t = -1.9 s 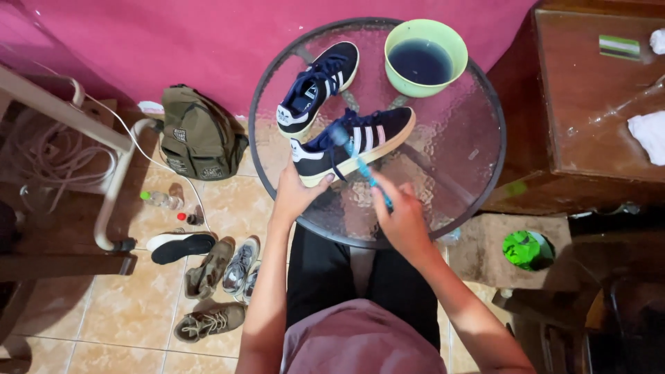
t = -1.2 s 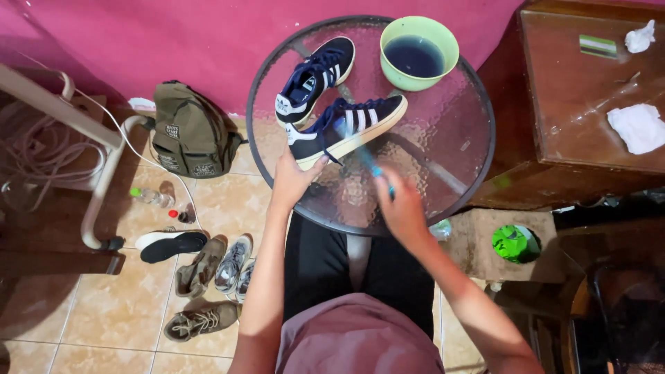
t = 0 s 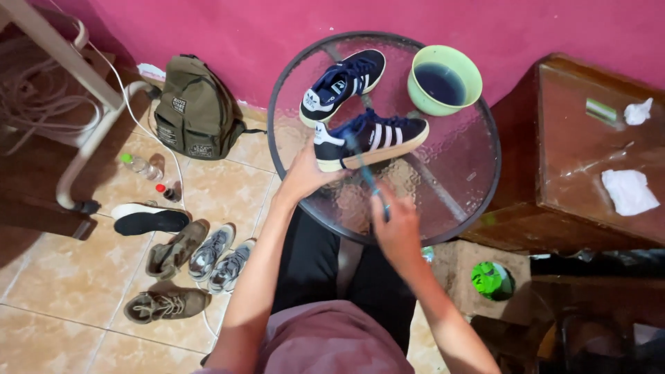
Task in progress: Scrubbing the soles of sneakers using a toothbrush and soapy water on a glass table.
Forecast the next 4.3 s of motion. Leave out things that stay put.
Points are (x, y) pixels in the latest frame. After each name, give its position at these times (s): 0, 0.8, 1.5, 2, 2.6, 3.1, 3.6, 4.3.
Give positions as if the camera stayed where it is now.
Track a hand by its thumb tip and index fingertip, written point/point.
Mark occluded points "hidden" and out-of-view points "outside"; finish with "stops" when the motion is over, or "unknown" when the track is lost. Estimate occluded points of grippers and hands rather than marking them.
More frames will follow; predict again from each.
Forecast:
navy sneaker with white stripes: (370, 140) (361, 146) (363, 152) (362, 147) (363, 147) (371, 152) (367, 143) (365, 135)
blue toothbrush: (368, 177) (348, 179) (354, 176) (369, 181) (347, 174) (357, 178) (375, 188) (416, 166)
left hand: (357, 170)/(329, 135) (352, 179)/(327, 146) (352, 182)/(327, 143) (353, 178)/(324, 145) (354, 182)/(327, 148) (353, 189)/(330, 146) (349, 173)/(319, 143) (346, 159)/(307, 124)
right hand: (374, 198)/(375, 183) (364, 200)/(359, 186) (366, 206)/(362, 191) (379, 206)/(376, 191) (359, 196)/(356, 183) (360, 201)/(360, 185) (386, 212)/(386, 198) (412, 194)/(415, 182)

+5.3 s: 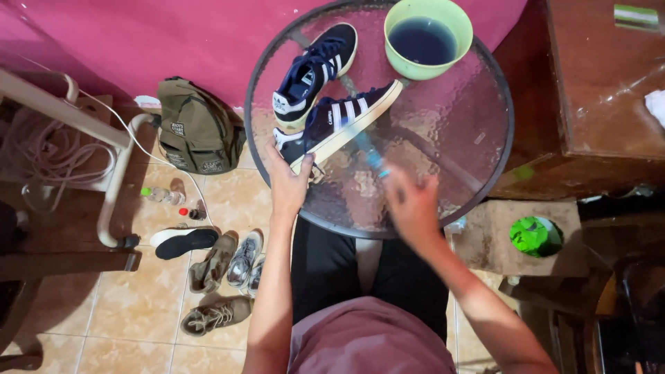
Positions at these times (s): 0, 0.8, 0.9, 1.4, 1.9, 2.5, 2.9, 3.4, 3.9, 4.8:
navy sneaker with white stripes: (336, 125) (338, 130) (336, 130) (336, 128) (334, 126) (344, 126) (353, 141) (368, 149) (369, 158) (367, 160)
blue toothbrush: (376, 162) (421, 126) (421, 121) (409, 130) (391, 130) (403, 137) (430, 153) (438, 139) (382, 178) (343, 189)
left hand: (310, 155)/(277, 138) (312, 156)/(278, 136) (310, 156)/(279, 138) (308, 157)/(269, 126) (303, 152)/(276, 133) (326, 158)/(274, 119) (322, 172)/(299, 137) (334, 184)/(331, 155) (335, 183)/(337, 165) (320, 180)/(320, 175)
right hand: (387, 190)/(389, 178) (426, 149)/(426, 141) (426, 137)/(424, 129) (409, 149)/(410, 141) (387, 157)/(392, 146) (404, 162)/(407, 152) (434, 171)/(433, 161) (442, 161)/(439, 146) (400, 200)/(392, 184) (368, 216)/(358, 196)

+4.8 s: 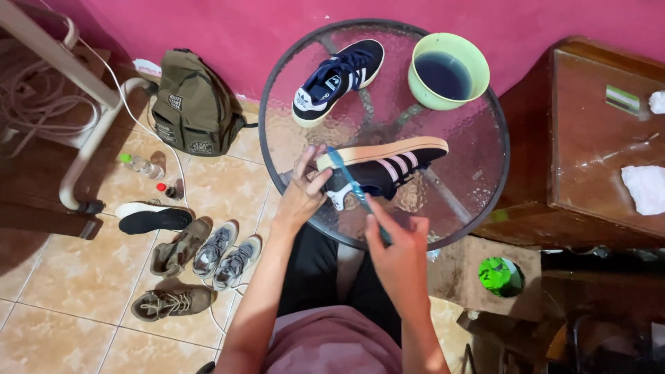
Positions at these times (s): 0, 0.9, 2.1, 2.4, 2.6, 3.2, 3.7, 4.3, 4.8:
blue toothbrush: (356, 190) (349, 195) (367, 185) (445, 177) (380, 187) (462, 177) (373, 185) (344, 197) (386, 185)
left hand: (329, 178)/(333, 172) (340, 180)/(321, 150) (328, 180)/(336, 140) (323, 183)/(337, 142) (324, 182)/(337, 142) (328, 180)/(339, 145) (338, 180)/(318, 138) (334, 184)/(314, 133) (321, 185)/(331, 144)
right hand: (375, 221)/(370, 199) (367, 220)/(364, 199) (381, 217)/(379, 201) (437, 206)/(438, 198) (392, 213)/(391, 199) (455, 201)/(453, 195) (379, 213)/(377, 192) (360, 220)/(356, 201) (401, 213)/(398, 204)

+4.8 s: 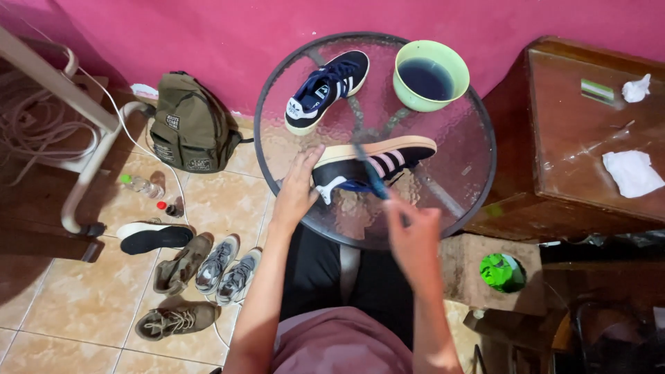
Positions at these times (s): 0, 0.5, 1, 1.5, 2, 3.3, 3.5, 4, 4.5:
blue toothbrush: (376, 181) (354, 184) (363, 181) (351, 185) (386, 179) (421, 166) (442, 164) (446, 169) (443, 158)
left hand: (316, 187)/(322, 146) (319, 186)/(316, 144) (334, 181)/(317, 160) (334, 179)/(312, 160) (326, 182)/(326, 150) (325, 178)/(325, 150) (320, 183)/(323, 151) (317, 184)/(317, 151) (316, 188)/(328, 150)
right hand: (393, 206)/(390, 198) (369, 210)/(362, 193) (371, 210)/(366, 189) (359, 211)/(353, 190) (396, 202)/(393, 190) (429, 190)/(427, 177) (439, 185)/(443, 173) (447, 185)/(445, 173) (442, 183)/(443, 171)

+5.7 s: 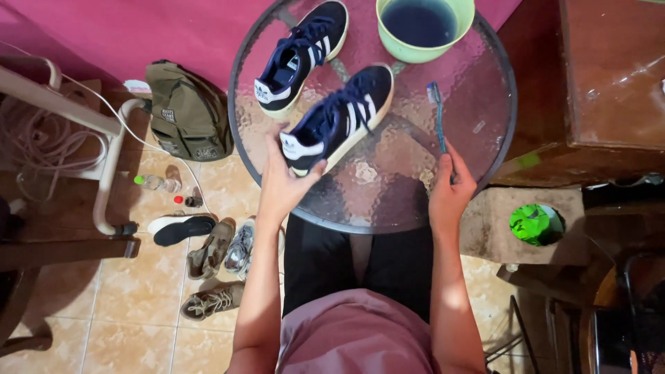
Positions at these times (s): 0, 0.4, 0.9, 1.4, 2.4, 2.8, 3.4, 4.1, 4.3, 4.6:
navy sneaker with white stripes: (340, 119) (343, 114) (347, 100) (349, 106) (322, 111) (314, 107) stops
blue toothbrush: (439, 127) (439, 122) (420, 130) (372, 155) (356, 161) (350, 179) (346, 169) (351, 162) (358, 153) (355, 155)
left hand: (326, 163)/(286, 122) (288, 141)/(313, 143) (280, 141)/(320, 144) (276, 143)/(318, 147) (310, 149)/(279, 124) (298, 142)/(270, 122) (289, 132)/(257, 117) stops
right hand: (447, 153)/(448, 137) (449, 153)/(447, 140) (432, 161)/(431, 148) (403, 174)/(393, 169) (382, 181)/(374, 169) (376, 187)/(369, 176) (374, 182)/(367, 169) (375, 179)/(371, 165) (380, 177)/(374, 164) (381, 173)/(378, 162)

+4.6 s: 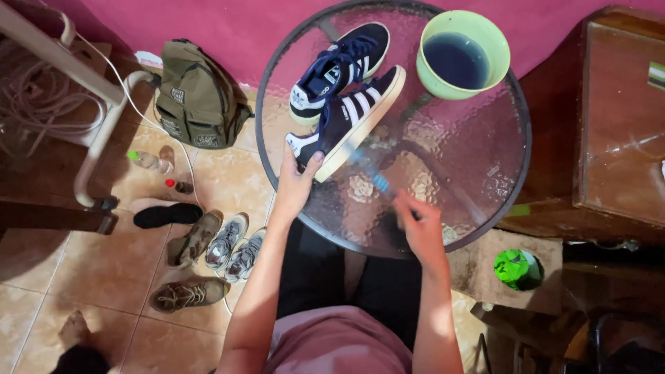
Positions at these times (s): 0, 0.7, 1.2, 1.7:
blue toothbrush: (376, 178) (358, 194) (375, 182) (377, 184)
left hand: (327, 146)/(292, 125) (325, 145)/(289, 130) (321, 152)/(283, 135) (318, 155)/(285, 134)
right hand: (399, 200)/(397, 189) (385, 202)/(379, 191) (404, 188)/(398, 192) (400, 195)/(393, 186)

